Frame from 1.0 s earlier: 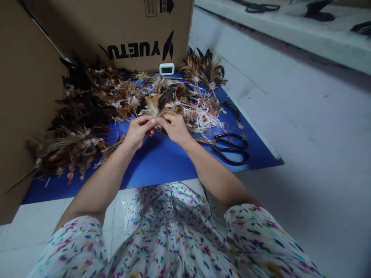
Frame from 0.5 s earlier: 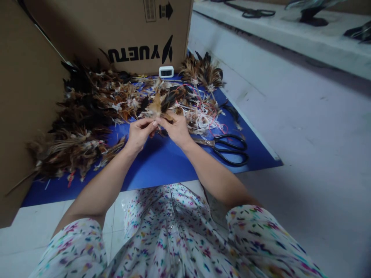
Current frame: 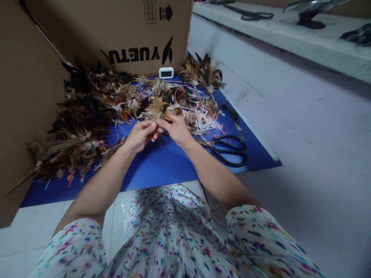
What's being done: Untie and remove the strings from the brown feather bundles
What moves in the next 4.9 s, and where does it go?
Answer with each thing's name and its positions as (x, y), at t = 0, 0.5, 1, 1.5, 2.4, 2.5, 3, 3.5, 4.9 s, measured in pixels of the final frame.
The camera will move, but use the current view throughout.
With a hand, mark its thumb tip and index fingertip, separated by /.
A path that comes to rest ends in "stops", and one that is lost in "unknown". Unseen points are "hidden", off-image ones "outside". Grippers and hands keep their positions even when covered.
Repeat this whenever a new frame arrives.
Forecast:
fan-shaped bunch of brown and black feathers: (157, 110) (156, 109) (140, 100) (131, 97) (135, 99) (139, 101) (149, 107) (147, 106) (160, 121)
left hand: (159, 124)/(158, 129) (160, 127)/(158, 129) (149, 113)/(146, 117) (142, 107)/(140, 112) (146, 110)/(143, 115) (149, 113)/(146, 117) (156, 120)/(153, 122) (152, 118)/(149, 120) (154, 127)/(154, 133)
right hand: (154, 118)/(161, 128) (155, 123)/(158, 129) (159, 120)/(158, 119) (153, 132)/(151, 129) (160, 119)/(161, 122) (158, 120)/(159, 123) (154, 126)/(157, 129) (153, 131)/(155, 131) (157, 122)/(156, 123)

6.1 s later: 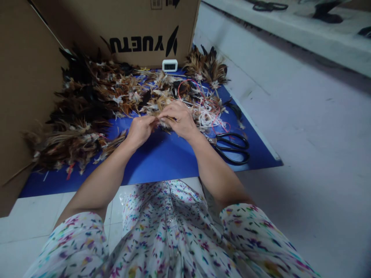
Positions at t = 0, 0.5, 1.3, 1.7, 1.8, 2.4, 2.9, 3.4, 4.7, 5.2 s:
fan-shaped bunch of brown and black feathers: (163, 115) (161, 113) (140, 92) (139, 92) (140, 92) (146, 97) (159, 108) (161, 107) (164, 106) (148, 95)
left hand: (156, 122)/(157, 128) (154, 119)/(155, 125) (142, 101)/(142, 108) (142, 102)/(142, 108) (142, 102)/(142, 108) (146, 107)/(146, 112) (148, 114)/(151, 120) (151, 116)/(155, 118) (154, 117)/(157, 122) (149, 105)/(146, 110)
right hand: (158, 118)/(156, 119) (161, 111)/(162, 110) (157, 126)/(155, 127) (162, 123)/(158, 124) (162, 118)/(160, 120) (163, 109)/(167, 109) (154, 114)/(160, 115) (160, 112)/(163, 115) (157, 115)/(161, 115) (169, 112)/(168, 112)

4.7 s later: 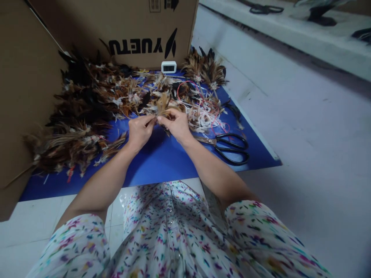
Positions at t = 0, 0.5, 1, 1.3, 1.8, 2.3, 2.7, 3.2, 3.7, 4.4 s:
fan-shaped bunch of brown and black feathers: (163, 108) (148, 98) (135, 90) (136, 90) (137, 91) (137, 91) (136, 90) (129, 85) (131, 85) (154, 99)
small brown feather: hidden hidden hidden hidden (167, 133) (167, 133) (170, 141) (172, 134) (174, 116) (163, 109)
slender dark feather: hidden hidden hidden hidden hidden (175, 118) (170, 131) stops
left hand: (154, 118)/(157, 123) (149, 106)/(146, 112) (140, 100)/(139, 106) (141, 101)/(141, 106) (142, 102)/(142, 107) (141, 106)/(143, 108) (140, 104)/(140, 106) (134, 101)/(135, 104) (138, 99)/(137, 104) (156, 113)/(152, 116)
right hand: (157, 117)/(161, 117) (169, 114)/(168, 114) (162, 128)/(164, 127) (165, 121)/(165, 124) (164, 106)/(171, 113) (162, 108)/(167, 109) (180, 136)/(176, 137) (180, 141)/(175, 139) (169, 127)/(172, 127) (160, 124)/(159, 122)

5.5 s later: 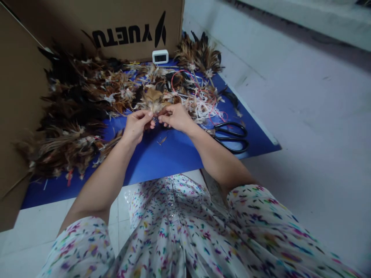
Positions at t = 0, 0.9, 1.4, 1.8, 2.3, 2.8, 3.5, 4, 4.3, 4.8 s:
fan-shaped bunch of brown and black feathers: (154, 101) (133, 89) (132, 86) (132, 86) (131, 85) (141, 86) (154, 98) (158, 102) stops
left hand: (157, 111)/(152, 116) (141, 100)/(139, 107) (140, 99)/(137, 105) (138, 101)/(138, 105) (139, 97)/(137, 105) (147, 104)/(143, 111) (159, 115)/(155, 119) (163, 120)/(159, 123) stops
right hand: (160, 118)/(158, 118) (167, 107)/(166, 104) (188, 94)/(191, 93) (208, 112)/(203, 111) (169, 127)/(165, 126) (167, 124)/(165, 125) (165, 107)/(169, 95) (162, 111)/(165, 101) (161, 113)/(164, 103) (160, 113)/(162, 106)

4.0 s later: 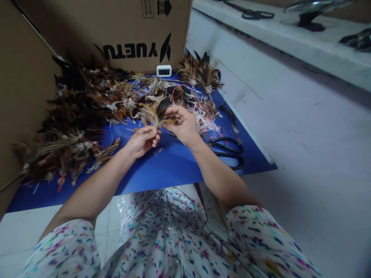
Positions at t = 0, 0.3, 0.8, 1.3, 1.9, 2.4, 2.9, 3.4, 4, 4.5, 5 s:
fan-shaped bunch of brown and black feathers: (157, 114) (156, 115) (156, 113) (157, 114) (155, 114) (160, 120) (162, 119) (165, 117) (164, 114) (159, 108) (160, 111)
left hand: (160, 132)/(157, 134) (161, 132)/(156, 134) (160, 132)/(157, 134) (158, 130)/(155, 132) (157, 127)/(154, 133) (159, 128)/(157, 137) (158, 128)/(157, 136) (160, 126)/(161, 133) (161, 124)/(161, 127) stops
right hand: (159, 124)/(164, 114) (159, 125)/(163, 116) (158, 126)/(161, 118) (158, 127)/(159, 117) (174, 165)/(170, 165) (177, 176)/(174, 175) (179, 170)/(175, 170) (202, 162)/(197, 163) (200, 160)/(198, 155) (200, 161)/(198, 158) (199, 162)/(193, 161)

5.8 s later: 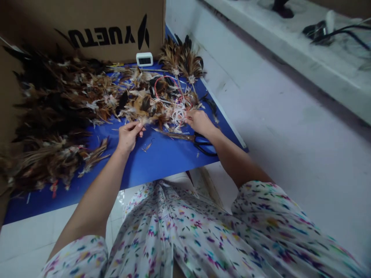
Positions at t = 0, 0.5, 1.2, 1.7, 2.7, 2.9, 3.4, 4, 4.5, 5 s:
fan-shaped bunch of brown and black feathers: (144, 110) (143, 111) (141, 109) (141, 110) (139, 111) (139, 111) (140, 112) (133, 110) (141, 112) (134, 111)
tangle of white and pink strings: (179, 113) (175, 107) (174, 105) (174, 107) (175, 112) (176, 111) (177, 111) (174, 114) stops
right hand: (186, 121)/(185, 120) (179, 112)/(179, 108) (179, 118)/(174, 116) (179, 111)/(179, 112) (182, 113)/(180, 106) (187, 110)/(181, 103) (186, 107)/(183, 96) (145, 120)/(145, 115) (146, 124)/(148, 122) (150, 112)/(153, 111)

